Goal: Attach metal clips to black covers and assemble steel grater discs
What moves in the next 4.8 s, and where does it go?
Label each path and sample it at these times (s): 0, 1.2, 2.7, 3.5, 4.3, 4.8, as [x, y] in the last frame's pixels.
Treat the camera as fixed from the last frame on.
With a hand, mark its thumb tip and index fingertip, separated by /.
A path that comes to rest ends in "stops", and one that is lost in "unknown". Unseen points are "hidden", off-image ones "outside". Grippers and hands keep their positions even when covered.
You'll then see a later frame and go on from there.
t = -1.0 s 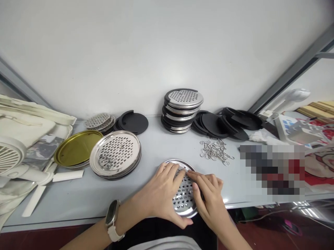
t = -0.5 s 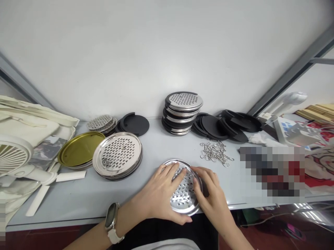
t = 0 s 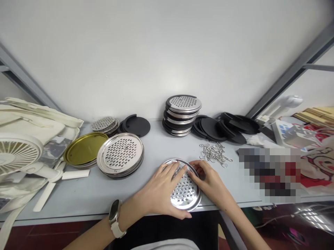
steel tray with toothed surface: [181, 185] [177, 183] [172, 179] [171, 183] stops
left hand: [191, 221]/[187, 167] [170, 209]/[175, 202] [154, 199]/[163, 197] [135, 186]/[146, 180] [92, 158]/[97, 154] [124, 143]/[123, 143]
right hand: [190, 170]/[190, 165] [188, 169]/[191, 169] [189, 167]/[193, 173] [195, 163]/[197, 178] stops

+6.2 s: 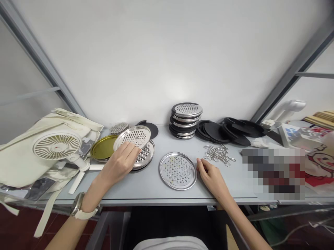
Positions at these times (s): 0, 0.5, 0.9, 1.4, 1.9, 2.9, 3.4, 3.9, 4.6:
steel tray with toothed surface: [177, 171] [177, 171] [177, 171] [177, 171] [177, 171] [179, 176] [181, 174] [188, 169] [212, 190]
perforated steel grater disc: [133, 140] [184, 163] [179, 166] [176, 168] [176, 168] [178, 171] [181, 170] [187, 165] [212, 186]
round black cover: [149, 129] [149, 129] [149, 129] [149, 129] [149, 129] [149, 129] [149, 129] [160, 146] [179, 175]
left hand: [138, 154]/[137, 158] [163, 159]/[163, 165] [160, 175]/[164, 170] [158, 177]/[163, 171] [163, 178]/[163, 166] [164, 179]/[166, 168] [138, 121]/[136, 121] unknown
right hand: [198, 160]/[201, 171] [203, 162]/[199, 154] [192, 159]/[190, 153] [189, 162]/[186, 156] [187, 162]/[181, 155] [188, 158]/[188, 161] [190, 158]/[194, 166] [200, 154]/[201, 163] [219, 166]/[215, 167]

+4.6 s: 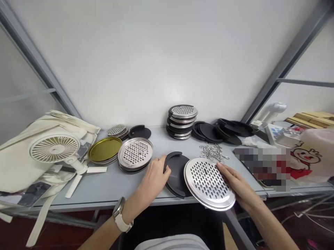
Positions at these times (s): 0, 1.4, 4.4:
steel tray with toothed surface: [209, 185] [182, 177] [178, 173]
perforated steel grater disc: [209, 183] [182, 173] [178, 169]
left hand: [166, 166]/[168, 159] [172, 194]/[159, 163] unknown
right hand: [215, 163]/[211, 165] [196, 189]/[194, 170] [226, 159]/[230, 160]

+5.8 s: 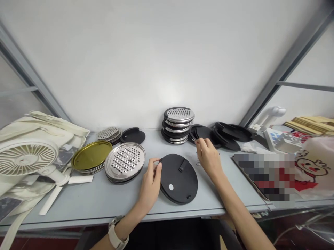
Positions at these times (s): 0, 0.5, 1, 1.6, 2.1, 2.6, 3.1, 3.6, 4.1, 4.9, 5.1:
round black cover: [177, 178] [175, 176] [175, 178] [174, 183] [175, 183] [173, 182] [173, 184] stops
small metal clip: [195, 140] [192, 159] [189, 160] [191, 161] [193, 161] [191, 157] [183, 160] [183, 161] [184, 162] stops
left hand: [160, 164]/[161, 162] [161, 174]/[162, 164] [182, 166]/[180, 164] [177, 169]/[181, 165] [177, 170]/[181, 166] [177, 171]/[180, 168] [177, 171]/[180, 167] [176, 170]/[181, 166] [184, 166]/[182, 164] stops
right hand: [199, 143]/[196, 146] [194, 161]/[198, 168] [193, 162]/[193, 165] [194, 162]/[195, 161] [197, 164]/[195, 163] [195, 163]/[190, 158] [190, 164]/[183, 162] [190, 165]/[183, 161] [189, 165]/[183, 162] [190, 165]/[190, 170] [190, 164]/[190, 171]

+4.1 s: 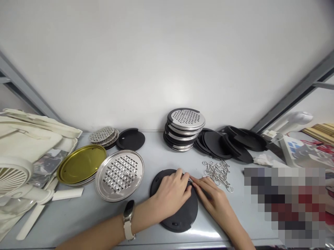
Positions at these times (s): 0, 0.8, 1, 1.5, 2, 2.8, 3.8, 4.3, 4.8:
right hand: [196, 185]/[188, 179] [197, 184]/[196, 191] [197, 184]/[197, 191] [194, 182]/[194, 190] [194, 185]/[195, 193] [193, 184]/[197, 192] [193, 180]/[194, 190] [192, 181]/[192, 191] [193, 182]/[196, 191]

